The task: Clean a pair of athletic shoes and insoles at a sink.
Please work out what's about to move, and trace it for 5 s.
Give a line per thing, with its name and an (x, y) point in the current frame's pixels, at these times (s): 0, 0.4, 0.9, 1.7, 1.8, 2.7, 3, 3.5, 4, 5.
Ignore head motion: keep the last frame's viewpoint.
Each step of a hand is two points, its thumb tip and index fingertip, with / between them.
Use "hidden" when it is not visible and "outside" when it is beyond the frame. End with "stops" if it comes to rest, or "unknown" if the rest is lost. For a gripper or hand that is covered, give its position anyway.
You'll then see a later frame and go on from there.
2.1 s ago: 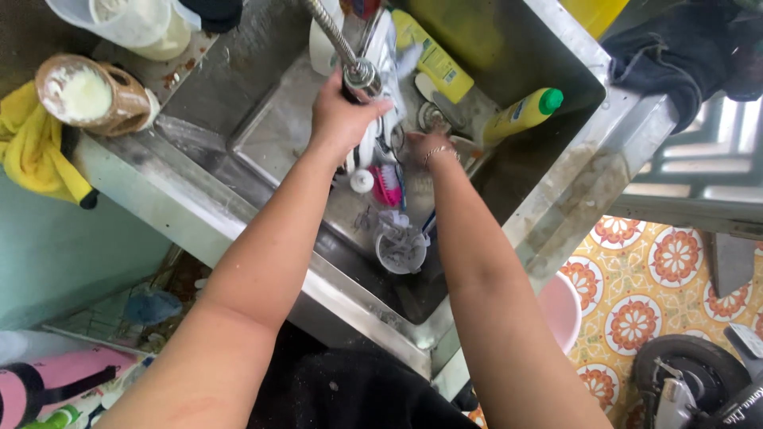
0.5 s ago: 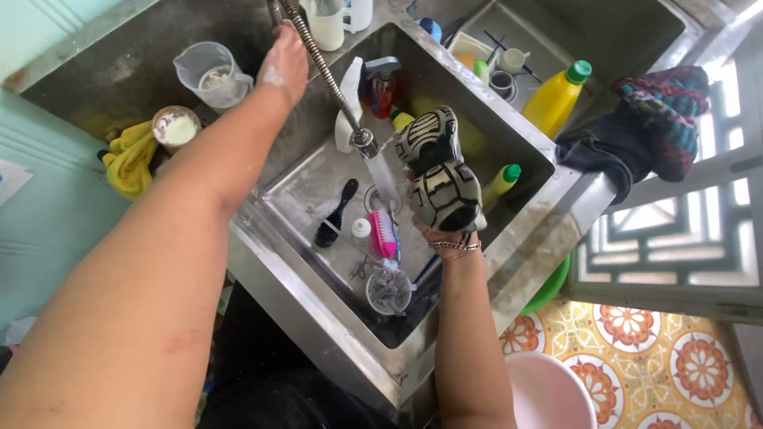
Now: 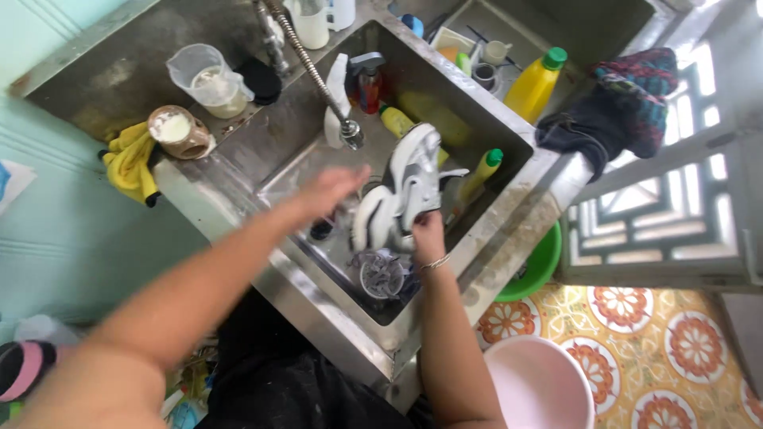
white and black athletic shoe: (402, 191) (374, 244) (340, 292) (343, 285) (343, 282) (337, 297) (353, 292) (357, 274) (370, 276) (374, 271)
white scrub brush with orange grip: (437, 224) (437, 224) (437, 224) (419, 235) (406, 222) (220, 138) (270, 120) (434, 274) (433, 268) (404, 273)
left hand: (366, 173)/(365, 193) (358, 270)/(360, 244) (311, 284)/(316, 266) (347, 270)/(367, 273) (347, 267)/(365, 263) (360, 282)/(376, 266) (357, 270)/(380, 266) (341, 259)/(377, 258) (349, 256)/(384, 257) (351, 254)/(384, 259)
right hand: (406, 214)/(416, 198) (388, 263)/(390, 264) (388, 255)/(395, 272) (364, 310)/(372, 271) (356, 275)/(368, 243) (194, 150)/(186, 139) (217, 115)/(225, 136) (400, 280)/(406, 265) (412, 272)/(422, 268) (382, 282)/(393, 271)

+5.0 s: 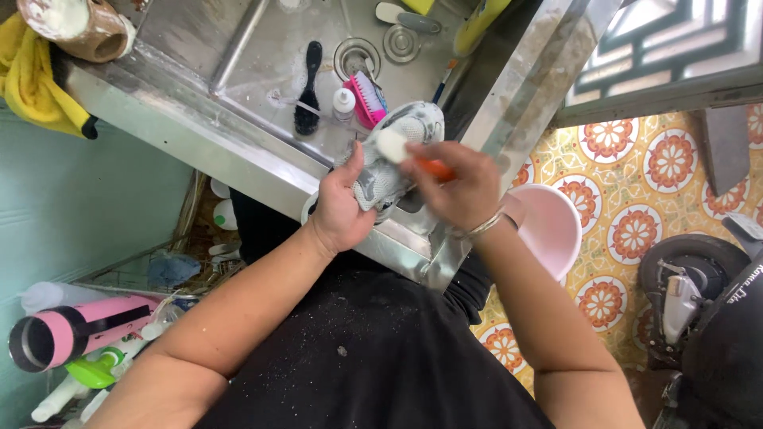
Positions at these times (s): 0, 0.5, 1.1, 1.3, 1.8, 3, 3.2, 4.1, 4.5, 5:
white scrub brush with orange grip: (412, 156) (430, 139) (440, 126) (446, 135) (418, 153) (396, 180) (428, 154) (412, 165) (440, 130) (418, 154)
left hand: (355, 143)/(396, 141) (362, 141)/(402, 139) (381, 174)/(399, 158) (383, 183)/(401, 167) (388, 189)/(403, 175) (357, 123)/(413, 133) (358, 125)/(410, 128) (368, 153)/(412, 143) (374, 149)/(406, 132) (381, 202)/(394, 194)
right hand: (405, 166)/(414, 151) (425, 151)/(437, 136) (432, 133)/(442, 125) (434, 142)/(449, 132) (414, 164)/(421, 145) (390, 191)/(402, 182) (413, 170)/(423, 160) (408, 177)/(411, 160) (434, 134)/(440, 123) (413, 160)/(424, 154)

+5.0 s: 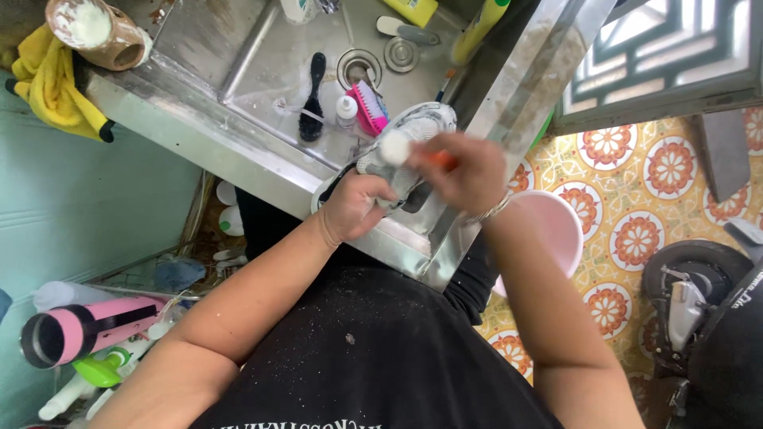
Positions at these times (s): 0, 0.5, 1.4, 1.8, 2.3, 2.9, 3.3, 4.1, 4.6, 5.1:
white and black athletic shoe: (396, 153) (398, 148) (391, 154) (395, 153) (391, 153) (392, 153) (390, 151) (392, 151) (393, 144) (396, 136)
white scrub brush with orange grip: (416, 154) (385, 175) (423, 160) (459, 127) (434, 137) (456, 129) (433, 136) (464, 139) (433, 150) (410, 157)
left hand: (382, 203)/(394, 194) (397, 201)/(408, 181) (379, 196)/(379, 192) (381, 197)/(380, 190) (382, 182)/(388, 169) (376, 198)/(373, 196) (378, 193)/(374, 195) (373, 183)/(369, 184) (372, 158)/(394, 136) (346, 106)/(391, 97)
right hand: (412, 160)/(422, 154) (383, 184)/(391, 169) (419, 162)/(431, 161) (450, 126)/(463, 130) (432, 144)/(439, 141) (446, 129)/(459, 131) (426, 140)/(438, 140) (456, 138)/(465, 138) (426, 151)/(437, 147) (406, 163)/(419, 160)

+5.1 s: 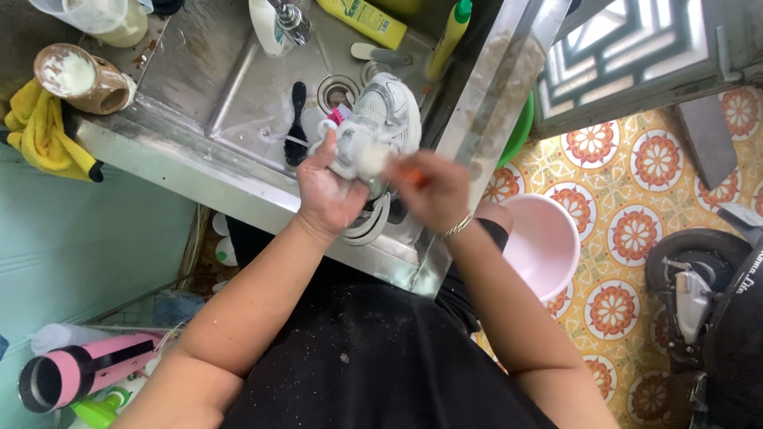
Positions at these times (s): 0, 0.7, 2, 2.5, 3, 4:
white and black athletic shoe: (376, 149) (377, 154) (376, 160) (381, 154) (347, 157) (358, 196)
white scrub brush with orange grip: (392, 168) (394, 167) (426, 141) (393, 172) (372, 45) (107, 84)
left hand: (325, 124)/(368, 112) (329, 123)/(375, 116) (340, 131)/(380, 121) (344, 128)/(388, 119) (351, 152)/(353, 135) (354, 163)/(349, 156)
right hand: (389, 174)/(401, 170) (389, 179)/(393, 166) (419, 149)/(425, 137) (386, 185)/(392, 173) (382, 79)/(378, 27) (116, 77)/(133, 75)

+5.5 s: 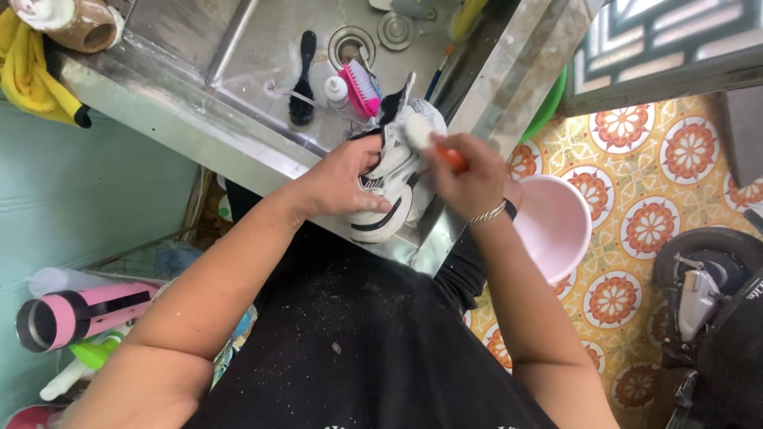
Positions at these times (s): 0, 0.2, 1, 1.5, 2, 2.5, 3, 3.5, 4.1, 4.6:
white and black athletic shoe: (397, 170) (397, 170) (400, 155) (382, 170) (448, 117) (411, 121) (370, 158) (380, 172) stops
white scrub brush with orange grip: (434, 144) (425, 152) (405, 179) (453, 159) (524, 108) (461, 169) (449, 138) (425, 144) (426, 141) (439, 136)
left hand: (390, 210)/(412, 150) (395, 211)/(411, 150) (393, 205)/(404, 152) (372, 179)/(394, 133) (361, 100)/(384, 65) (391, 145)/(369, 109) (373, 119)/(374, 127) (390, 128)/(392, 139) stops
right hand: (427, 152)/(439, 146) (413, 167)/(425, 159) (405, 186)/(411, 170) (444, 168)/(455, 156) (454, 164)/(482, 106) (501, 105)/(480, 111) (466, 142)/(477, 130) (433, 142)/(444, 129) (429, 139)/(444, 128) (421, 159)/(429, 138)

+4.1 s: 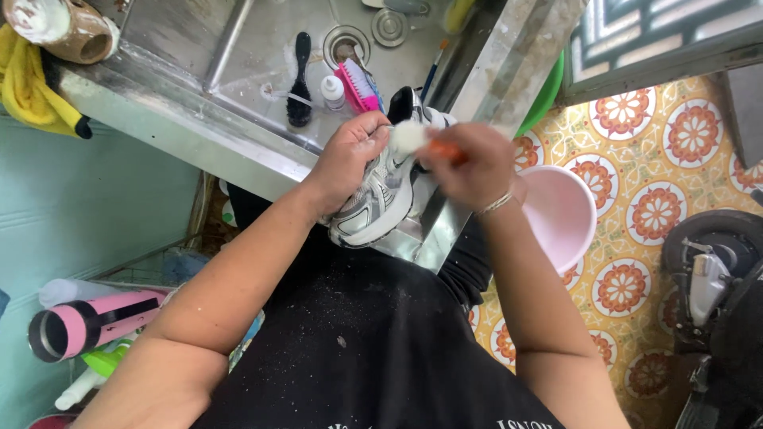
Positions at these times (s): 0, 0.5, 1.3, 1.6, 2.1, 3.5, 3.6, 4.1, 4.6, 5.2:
white and black athletic shoe: (384, 176) (382, 177) (393, 188) (392, 190) (372, 136) (355, 143) (357, 142) (351, 123) (385, 136) (393, 125)
white scrub brush with orange grip: (427, 143) (440, 137) (425, 168) (430, 173) (428, 143) (405, 147) (405, 146) (386, 171) (474, 144) (397, 172)
left hand: (389, 130)/(398, 140) (386, 131)/(396, 138) (394, 144)/(407, 151) (392, 159)/(404, 144) (370, 188)/(366, 191) (304, 92)/(300, 77) (317, 110)/(278, 75) (329, 92)/(359, 78) (336, 100)/(404, 112) (353, 121)/(396, 117)
right hand: (429, 140)/(444, 129) (422, 160)/(430, 140) (416, 180)/(430, 159) (414, 186)/(427, 166) (419, 184)/(417, 141) (386, 186)/(395, 143) (383, 183)/(394, 143) (353, 209)/(376, 174) (418, 137)/(432, 141) (404, 174)/(412, 161)

